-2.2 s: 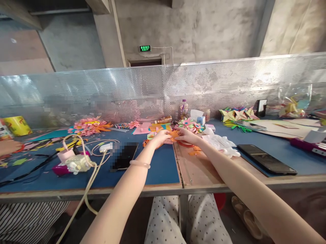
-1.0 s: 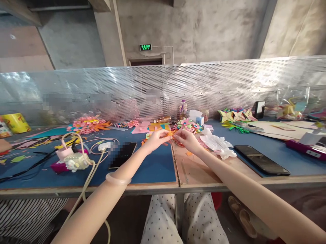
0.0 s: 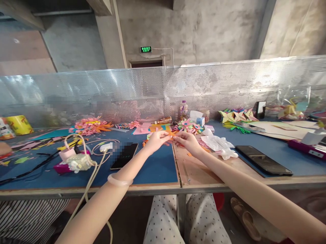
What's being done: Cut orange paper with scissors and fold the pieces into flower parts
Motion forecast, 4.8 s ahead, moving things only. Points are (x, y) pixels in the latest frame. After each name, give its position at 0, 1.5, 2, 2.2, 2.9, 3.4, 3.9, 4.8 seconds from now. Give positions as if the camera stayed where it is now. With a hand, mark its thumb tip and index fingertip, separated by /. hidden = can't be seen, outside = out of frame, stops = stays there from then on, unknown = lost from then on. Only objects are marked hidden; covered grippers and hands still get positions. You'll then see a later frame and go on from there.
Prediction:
small folded orange paper piece: (172, 136) (171, 135) (170, 135) (170, 134) (154, 127) (162, 135) (164, 136) (167, 138)
left hand: (173, 137)/(173, 137) (173, 138)/(172, 139) (172, 136)/(172, 139) (170, 134)/(170, 138) (155, 126)/(154, 129) (162, 135)/(161, 139) (163, 131)/(163, 137) (167, 138)/(167, 138)
right hand: (175, 137)/(175, 140) (174, 137)/(175, 140) (172, 138)/(173, 141) (172, 138)/(173, 141) (167, 145)/(166, 147) (167, 145)/(167, 147) (168, 142)/(169, 145) (169, 139)/(169, 141)

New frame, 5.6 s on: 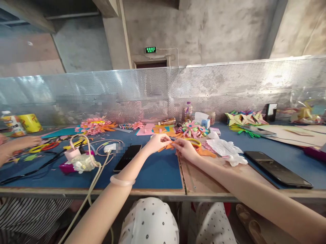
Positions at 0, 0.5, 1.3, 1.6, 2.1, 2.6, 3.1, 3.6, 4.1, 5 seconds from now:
small folded orange paper piece: (171, 142) (170, 142) (169, 143) (170, 143) (170, 142) (169, 143) (164, 138) stops
right hand: (172, 143)/(173, 145) (172, 144)/(172, 146) (171, 144)/(171, 147) (171, 144)/(172, 147) (171, 145)/(172, 146) (171, 145)/(171, 147) (135, 237)/(122, 229) outside (126, 237)/(126, 242) (151, 220)/(142, 230)

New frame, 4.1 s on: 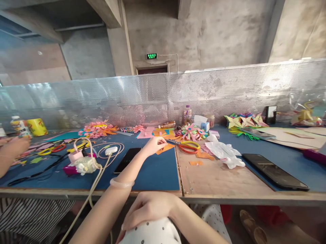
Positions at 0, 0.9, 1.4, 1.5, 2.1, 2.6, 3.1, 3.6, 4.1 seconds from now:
right hand: (123, 233)/(123, 239) (147, 219)/(138, 229) (150, 219)/(141, 230) (150, 219)/(141, 230) (162, 156)/(157, 159) (170, 144)/(169, 147) stops

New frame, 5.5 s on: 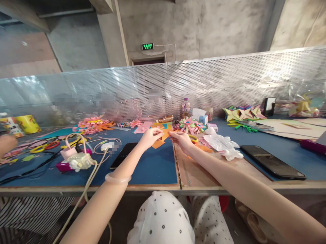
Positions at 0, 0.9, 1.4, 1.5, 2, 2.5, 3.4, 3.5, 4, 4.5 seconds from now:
right hand: (171, 133)/(169, 134) (167, 135)/(166, 139) (165, 137)/(165, 142) (165, 138)/(164, 142) (163, 140)/(163, 143) (163, 139)/(162, 143) (164, 137)/(165, 139) (164, 139)/(166, 133) (163, 142)/(165, 128) (163, 142)/(165, 128)

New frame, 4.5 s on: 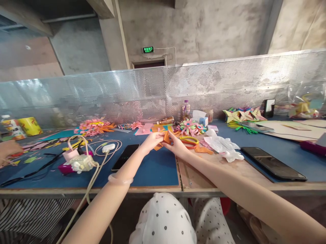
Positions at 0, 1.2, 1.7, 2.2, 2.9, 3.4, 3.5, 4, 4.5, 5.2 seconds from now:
right hand: (164, 143)/(166, 130) (168, 138)/(167, 137) (170, 137)/(169, 134) (170, 138)/(167, 135) (169, 136)/(170, 134) (169, 135)/(168, 134) (169, 135)/(168, 135) (169, 136)/(169, 135) (167, 138)/(166, 140) (168, 136)/(164, 141)

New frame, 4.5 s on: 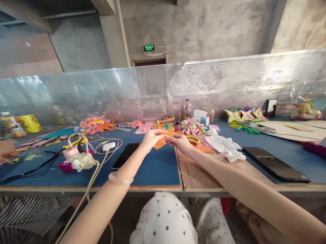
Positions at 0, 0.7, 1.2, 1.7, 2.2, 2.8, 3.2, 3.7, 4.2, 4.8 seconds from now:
right hand: (168, 137)/(167, 139) (169, 135)/(165, 140) (167, 137)/(165, 142) (165, 140)/(165, 144) (166, 140)/(166, 145) (169, 135)/(170, 136) (169, 133)/(168, 137) (174, 131)/(172, 138) (172, 136)/(171, 137) (173, 139)/(168, 135)

